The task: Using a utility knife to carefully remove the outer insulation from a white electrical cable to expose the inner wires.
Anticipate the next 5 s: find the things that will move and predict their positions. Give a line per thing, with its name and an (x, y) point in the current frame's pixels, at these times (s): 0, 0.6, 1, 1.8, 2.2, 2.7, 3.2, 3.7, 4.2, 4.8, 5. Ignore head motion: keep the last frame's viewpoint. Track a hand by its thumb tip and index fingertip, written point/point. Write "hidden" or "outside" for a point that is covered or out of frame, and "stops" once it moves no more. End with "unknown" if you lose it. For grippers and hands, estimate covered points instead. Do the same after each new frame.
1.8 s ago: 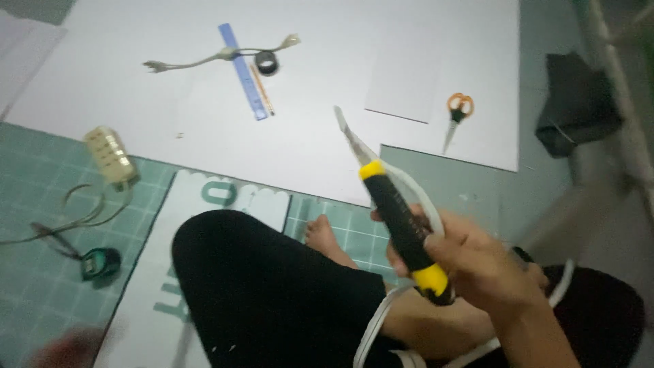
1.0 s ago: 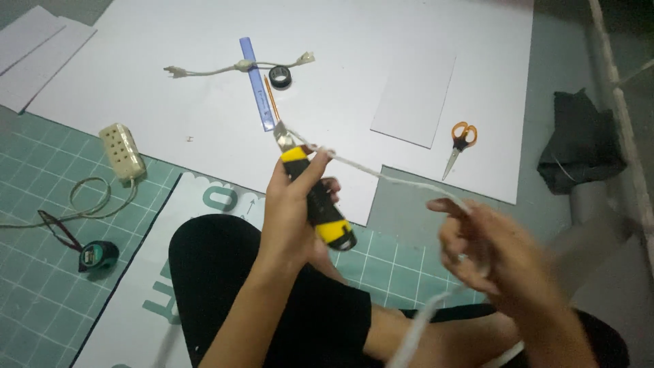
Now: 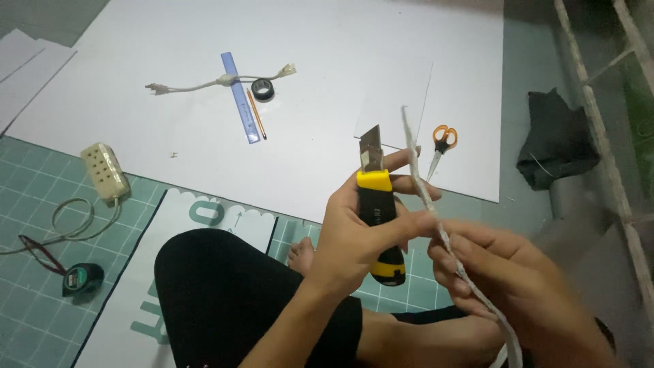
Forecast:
yellow and black utility knife: (379, 208) (372, 206) (370, 210) (348, 188) (338, 200) (356, 208) (356, 216) (360, 217) (360, 219) (317, 187) (352, 206)
flat white electrical cable: (460, 270) (447, 270) (436, 251) (435, 270) (440, 270) (453, 260) (456, 259) (459, 267) (460, 269) (458, 267) (449, 264)
left hand: (426, 220)/(411, 155) (422, 218)/(404, 169) (425, 215)/(399, 175) (378, 189)/(367, 124) (373, 196)/(381, 150) (394, 204)/(403, 158) (396, 211)/(408, 167) (402, 215)/(418, 179) (399, 206)/(417, 175) (339, 154)/(344, 136) (384, 179)/(390, 182)
right hand: (459, 239)/(423, 236) (442, 240)/(417, 233) (433, 243)/(424, 219) (444, 278)/(417, 256) (459, 287)/(428, 263) (436, 208)/(405, 209) (442, 229)/(412, 182) (449, 237)/(417, 223) (446, 234)/(415, 192) (440, 211)/(406, 181) (413, 192)/(383, 187)

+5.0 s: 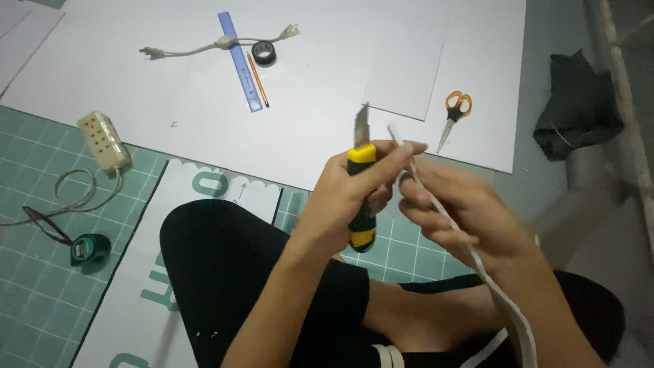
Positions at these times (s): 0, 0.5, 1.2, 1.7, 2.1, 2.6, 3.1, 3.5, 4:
yellow and black utility knife: (363, 184) (266, 151) (369, 195) (354, 179) (341, 172) (311, 168) (275, 163) (319, 177) (323, 177)
flat white electrical cable: (466, 245) (439, 229) (430, 246) (411, 236) (421, 219) (427, 191) (422, 184) (427, 182) (431, 182)
left hand: (398, 154)/(404, 157) (258, 102)/(275, 100) (411, 178)/(426, 172) (395, 160)/(410, 144) (376, 143)/(383, 114) (358, 150)/(337, 101) (289, 118)/(267, 77) (361, 152)/(322, 82) (370, 165)/(333, 87)
right hand: (429, 169)/(396, 163) (458, 256)/(434, 258) (432, 212)/(412, 202) (426, 223)/(398, 205) (428, 225)/(410, 215) (437, 208)/(412, 189) (451, 209)/(427, 207) (455, 217)/(430, 207) (472, 221)/(439, 190)

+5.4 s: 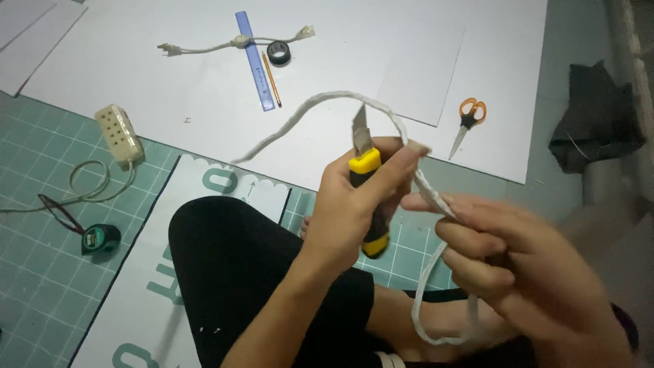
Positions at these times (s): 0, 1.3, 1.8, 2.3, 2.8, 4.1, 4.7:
yellow and black utility knife: (368, 186) (400, 228) (415, 232) (420, 233) (414, 239) (423, 230) (419, 239)
flat white electrical cable: (435, 198) (471, 199) (478, 202) (493, 206) (488, 205) (502, 207) (496, 214)
left hand: (406, 155)/(422, 150) (458, 233)/(456, 133) (464, 229)/(468, 148) (471, 232)/(492, 162) (464, 243)/(481, 157) (471, 226)/(499, 170) (468, 234)/(477, 151)
right hand: (465, 199)/(406, 198) (487, 232)/(456, 181) (488, 238)/(469, 189) (497, 243)/(463, 246) (498, 258)/(490, 196) (504, 241)/(493, 206) (492, 253)/(491, 194)

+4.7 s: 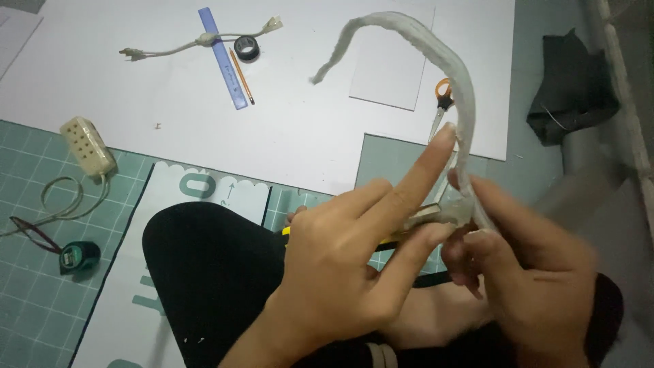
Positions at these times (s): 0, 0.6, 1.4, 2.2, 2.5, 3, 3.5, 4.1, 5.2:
yellow and black utility knife: (390, 233) (387, 230) (392, 235) (392, 239) (389, 237) (385, 229) (382, 227) (376, 228) (366, 221)
flat white electrical cable: (472, 200) (452, 192) (459, 197) (456, 197) (456, 196) (455, 185) (453, 183) (457, 190) (453, 217)
left hand: (439, 225)/(441, 139) (437, 230)/(409, 132) (447, 235)/(417, 126) (448, 237)/(435, 130) (444, 235)/(439, 132) (438, 225)/(442, 131) (436, 218)/(421, 115) (437, 229)/(423, 115) (420, 212)/(400, 102)
right hand: (470, 239)/(466, 181) (487, 224)/(452, 178) (485, 237)/(455, 185) (478, 242)/(451, 189) (473, 233)/(452, 185) (467, 221)/(445, 185) (468, 218)/(442, 206) (476, 234)/(456, 184) (479, 240)/(429, 180)

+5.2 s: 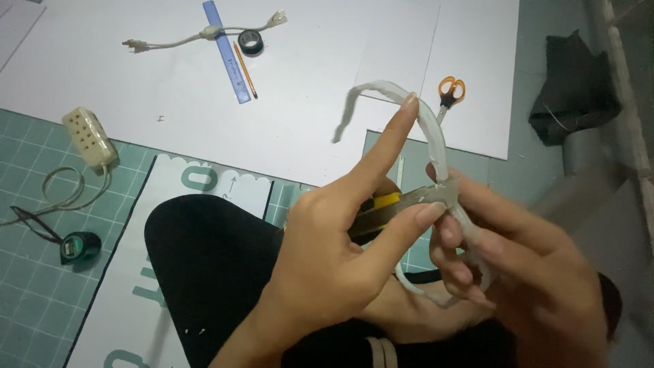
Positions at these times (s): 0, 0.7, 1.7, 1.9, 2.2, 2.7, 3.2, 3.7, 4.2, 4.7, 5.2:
yellow and black utility knife: (372, 217) (388, 234) (400, 231) (407, 232) (406, 239) (406, 239) (380, 207) (375, 209) (369, 206) stops
flat white electrical cable: (458, 215) (462, 205) (474, 199) (480, 198) (485, 207) (476, 213) (454, 209) (444, 216) (443, 223) (453, 220) (443, 237)
left hand: (427, 209)/(410, 96) (444, 245)/(451, 130) (459, 235)/(464, 150) (465, 238)/(469, 155) (472, 247)/(470, 143) (466, 243)/(483, 160) (448, 221)/(431, 134) (427, 220)/(399, 195) (423, 204)/(416, 211) (429, 200)/(422, 219) (417, 204)/(409, 232)
right hand: (484, 238)/(435, 176) (471, 253)/(451, 194) (486, 233)/(459, 208) (499, 229)/(466, 232) (502, 225)/(460, 204) (501, 231)/(438, 194) (503, 182)/(435, 195) (461, 229)/(431, 210) (478, 220)/(432, 244) (484, 220)/(471, 261) (466, 248)/(425, 247)

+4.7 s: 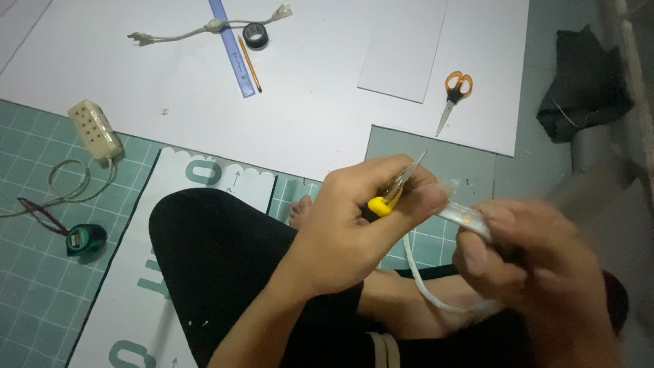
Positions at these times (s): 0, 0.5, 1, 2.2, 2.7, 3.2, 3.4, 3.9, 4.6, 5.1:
yellow and black utility knife: (382, 203) (381, 200) (389, 210) (381, 259) (380, 261) (385, 265) (387, 268) (387, 268) (397, 280) (391, 275)
flat white electrical cable: (462, 217) (451, 234) (460, 233) (455, 224) (456, 225) (466, 237) (467, 240) (471, 243) (466, 250) (448, 224)
left hand: (439, 196)/(430, 216) (426, 200)/(417, 229) (436, 197)/(441, 228) (439, 264)/(457, 170) (442, 264)/(469, 195) (453, 285)/(476, 185) (456, 287)/(481, 196) (458, 295)/(484, 196) (467, 298)/(479, 199) (459, 280)/(474, 216)
right hand: (494, 218)/(480, 259) (475, 246)/(433, 244) (478, 239)/(443, 244) (479, 294)/(465, 236) (478, 280)/(470, 253) (482, 284)/(465, 253) (484, 288)/(470, 269) (493, 299)/(463, 256) (481, 295)/(461, 283) (476, 285)/(476, 291)

